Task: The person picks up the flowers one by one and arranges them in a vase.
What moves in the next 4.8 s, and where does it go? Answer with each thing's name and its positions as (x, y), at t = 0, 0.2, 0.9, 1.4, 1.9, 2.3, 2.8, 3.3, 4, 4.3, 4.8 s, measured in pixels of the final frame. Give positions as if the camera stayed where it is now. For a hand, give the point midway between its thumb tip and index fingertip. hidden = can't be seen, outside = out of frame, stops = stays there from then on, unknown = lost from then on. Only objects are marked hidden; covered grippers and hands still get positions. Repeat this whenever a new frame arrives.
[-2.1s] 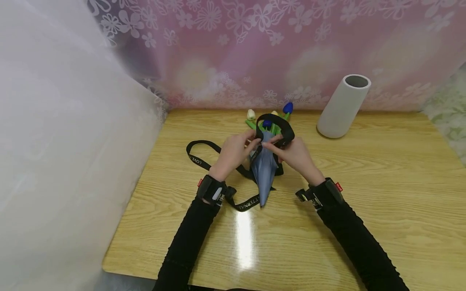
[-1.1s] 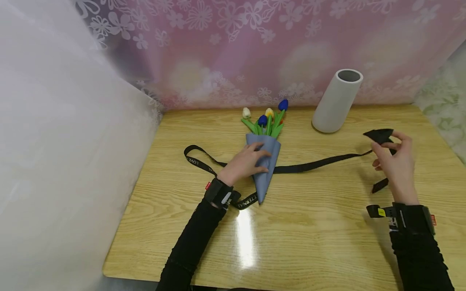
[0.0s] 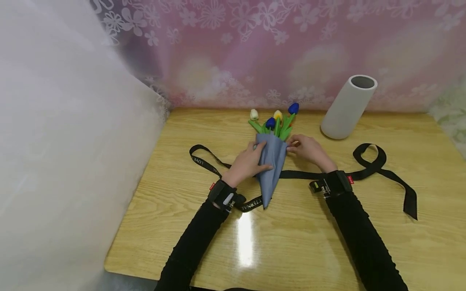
blue wrapping paper: (271, 166) (274, 165) (274, 162) (276, 160) (264, 156) (257, 166) (245, 167) (245, 170) (268, 174) stops
orange-yellow tulip: (289, 128) (290, 123) hidden hidden hidden hidden hidden hidden hidden hidden (292, 141)
left hand: (272, 153) (272, 151) (270, 146) (274, 139) (259, 123) (237, 115) (224, 139) (224, 158) (360, 194) unknown
right hand: (289, 147) (290, 139) (294, 142) (289, 130) (289, 116) (248, 154) (240, 187) (255, 168) (371, 136) (329, 157) (327, 160)

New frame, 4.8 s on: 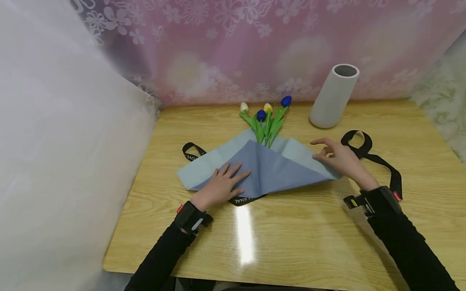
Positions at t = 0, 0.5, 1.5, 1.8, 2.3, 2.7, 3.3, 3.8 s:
blue wrapping paper: (258, 168) (259, 169) (259, 169) (258, 163) (258, 162) (258, 188) (255, 191) (255, 191)
left hand: (250, 182) (254, 176) (229, 182) (230, 174) (224, 174) (215, 205) (233, 178) unknown
right hand: (314, 150) (313, 153) (299, 183) (295, 171) (302, 173) (305, 210) (292, 179) (329, 137)

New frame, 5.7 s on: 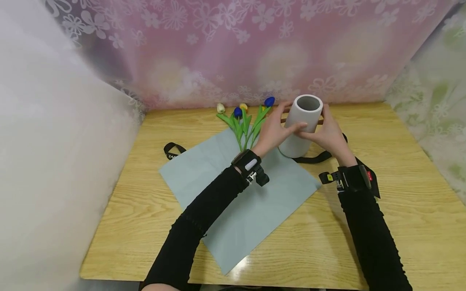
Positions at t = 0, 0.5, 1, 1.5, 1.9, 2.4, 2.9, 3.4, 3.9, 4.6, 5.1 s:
blue tulip: (258, 120) (258, 120) (258, 120) (258, 120) (261, 119) (262, 112) (259, 102) (255, 95) (268, 83) (299, 28) (317, 50)

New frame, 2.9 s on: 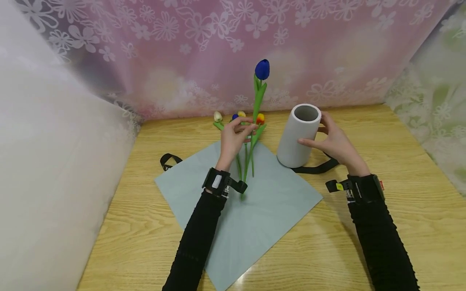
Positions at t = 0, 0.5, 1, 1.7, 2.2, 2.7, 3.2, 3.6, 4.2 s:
blue tulip: (256, 111) (251, 104) (265, 93) (295, 37) (314, 58) (324, 83) (328, 95) (331, 96) (325, 97)
left hand: (258, 123) (255, 115) (266, 105) (298, 46) (317, 67) (321, 94) (318, 107) (317, 113) (294, 94)

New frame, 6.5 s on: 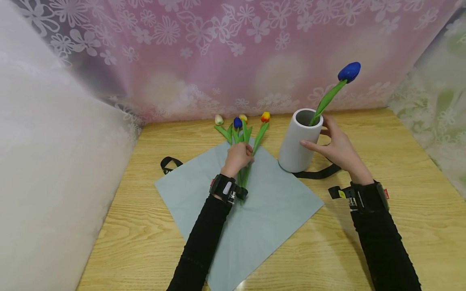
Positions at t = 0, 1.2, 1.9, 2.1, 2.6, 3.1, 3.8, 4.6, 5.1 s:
orange-yellow tulip: (256, 145) (262, 137) (263, 125) (265, 121) (273, 111) (281, 105) (298, 51) (314, 59) (308, 84)
left hand: (257, 155) (264, 145) (265, 133) (267, 131) (274, 126) (283, 120) (303, 66) (315, 73) (311, 95)

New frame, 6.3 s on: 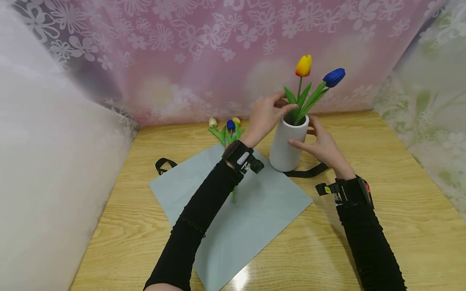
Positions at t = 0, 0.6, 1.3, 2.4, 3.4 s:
left hand: (296, 104) (260, 105) (239, 132) (240, 154) (253, 152)

